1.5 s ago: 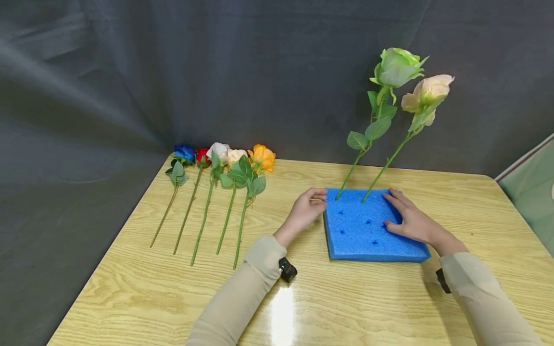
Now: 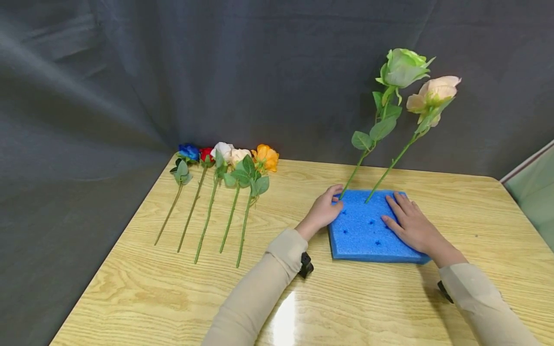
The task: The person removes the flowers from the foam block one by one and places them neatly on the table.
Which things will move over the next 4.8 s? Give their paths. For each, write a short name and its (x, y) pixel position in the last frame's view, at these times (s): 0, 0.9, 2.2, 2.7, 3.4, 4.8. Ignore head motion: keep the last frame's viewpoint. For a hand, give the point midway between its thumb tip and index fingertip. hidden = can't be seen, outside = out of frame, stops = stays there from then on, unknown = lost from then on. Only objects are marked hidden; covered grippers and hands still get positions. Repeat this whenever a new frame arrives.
light green rose: (383, 118) (377, 128) (347, 139) (326, 139) (327, 136) (313, 125)
left hand: (349, 192) (352, 194) (350, 192) (348, 189) (348, 188) (348, 181)

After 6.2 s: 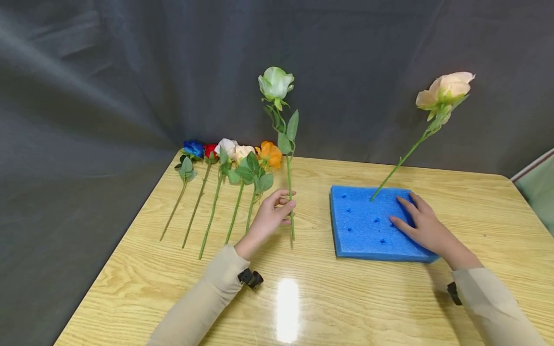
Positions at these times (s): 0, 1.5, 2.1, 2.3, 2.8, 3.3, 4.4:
light green rose: (285, 139) (292, 185) (292, 188) (293, 188) (292, 189) (291, 190) (290, 194)
left hand: (302, 197) (297, 230) (295, 229) (294, 228) (293, 229) (293, 230) (294, 222)
right hand: (401, 207) (402, 209) (402, 209) (404, 209) (413, 205) stops

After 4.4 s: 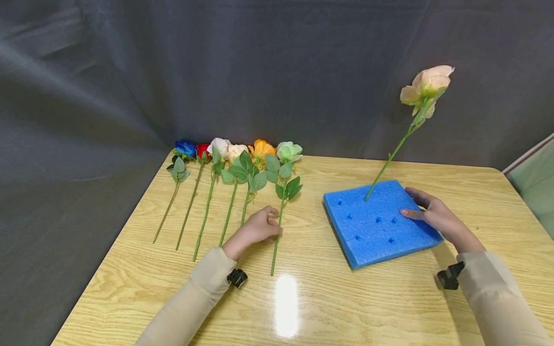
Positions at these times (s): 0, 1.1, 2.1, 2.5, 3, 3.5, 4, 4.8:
large peach rose: (409, 132) (409, 132) (409, 132) (410, 132) (375, 129) (339, 132) (326, 136) (317, 138)
left hand: (289, 221) (357, 190) (375, 190) (378, 191) (377, 190) (370, 185) (364, 183) (358, 178)

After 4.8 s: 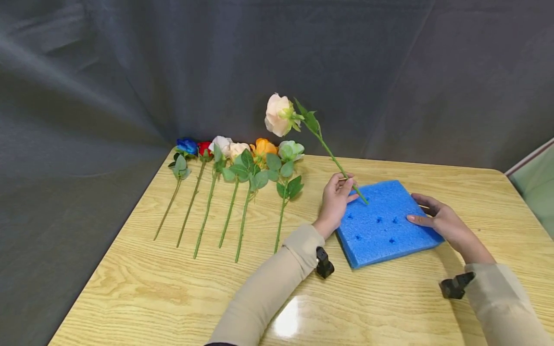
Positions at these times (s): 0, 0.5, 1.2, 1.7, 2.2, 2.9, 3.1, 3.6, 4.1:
large peach rose: (319, 137) (341, 133) (345, 150) (329, 166) (316, 183) (316, 196) stops
left hand: (360, 177) (367, 185) (350, 201) (328, 214) (318, 222) (319, 229) stops

